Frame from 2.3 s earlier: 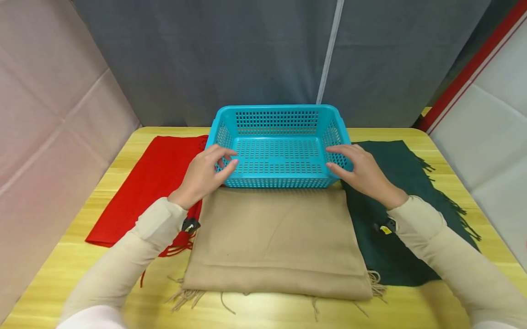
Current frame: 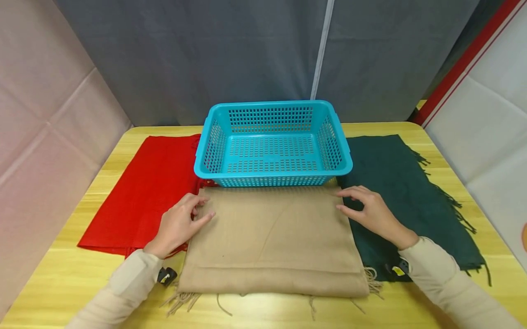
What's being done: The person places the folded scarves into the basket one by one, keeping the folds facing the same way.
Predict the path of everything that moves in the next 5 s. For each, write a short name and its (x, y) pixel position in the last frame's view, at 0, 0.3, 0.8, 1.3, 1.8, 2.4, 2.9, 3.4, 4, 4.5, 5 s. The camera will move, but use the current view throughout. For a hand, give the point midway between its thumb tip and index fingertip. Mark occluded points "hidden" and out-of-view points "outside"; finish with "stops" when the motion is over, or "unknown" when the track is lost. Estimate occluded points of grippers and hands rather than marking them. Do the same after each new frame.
left hand: (209, 208) (208, 210) (202, 210) (202, 209) (201, 210) (200, 225) (199, 223) (203, 229) (203, 223) (207, 224) (208, 217)
right hand: (339, 203) (338, 208) (341, 210) (341, 207) (338, 206) (348, 214) (342, 219) (343, 228) (339, 226) (341, 227) (337, 224)

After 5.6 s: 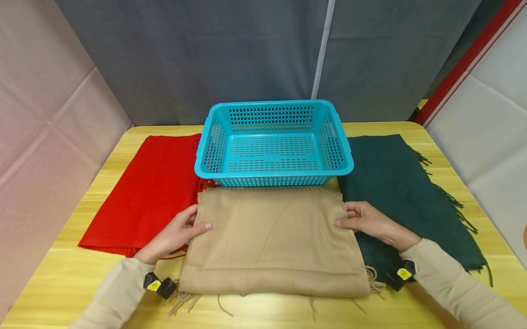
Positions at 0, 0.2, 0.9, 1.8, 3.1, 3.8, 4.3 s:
beige folded scarf: (273, 239) (273, 238) (273, 238) (275, 238) (275, 233) (278, 208) (280, 186)
left hand: (210, 219) (208, 219) (204, 220) (201, 221) (178, 216) (182, 185) (192, 159)
right hand: (340, 225) (338, 223) (344, 218) (351, 215) (370, 206) (375, 180) (375, 157)

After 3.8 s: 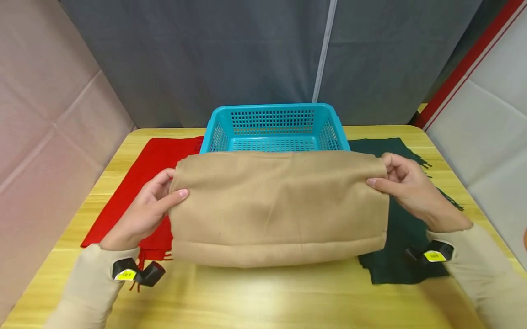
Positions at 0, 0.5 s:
beige folded scarf: (279, 208) (281, 187)
left hand: (185, 186) (195, 161)
right hand: (374, 181) (374, 159)

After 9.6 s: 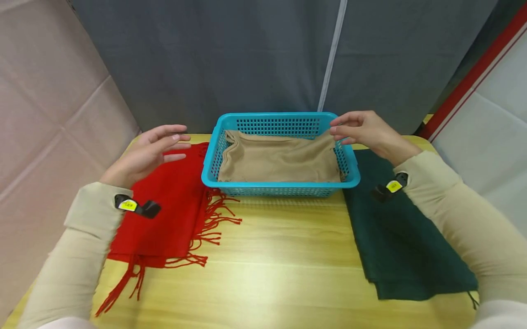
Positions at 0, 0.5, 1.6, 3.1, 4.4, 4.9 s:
left hand: (182, 134) (154, 134) (104, 153) (97, 179) (110, 211) (109, 223)
right hand: (332, 126) (319, 137) (288, 190) (224, 232) (212, 215) (206, 215)

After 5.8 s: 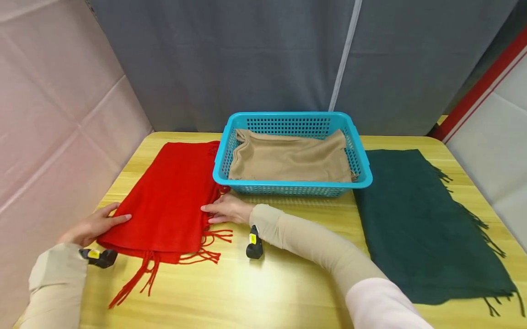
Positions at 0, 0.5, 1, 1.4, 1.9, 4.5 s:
red folded scarf: (170, 196) (169, 197) (167, 201) (165, 209) (164, 219) hidden
left hand: (126, 214) (126, 214) (127, 222) (126, 230) (118, 241) unknown
right hand: (203, 211) (207, 212) (210, 219) (208, 228) (203, 246) (212, 203)

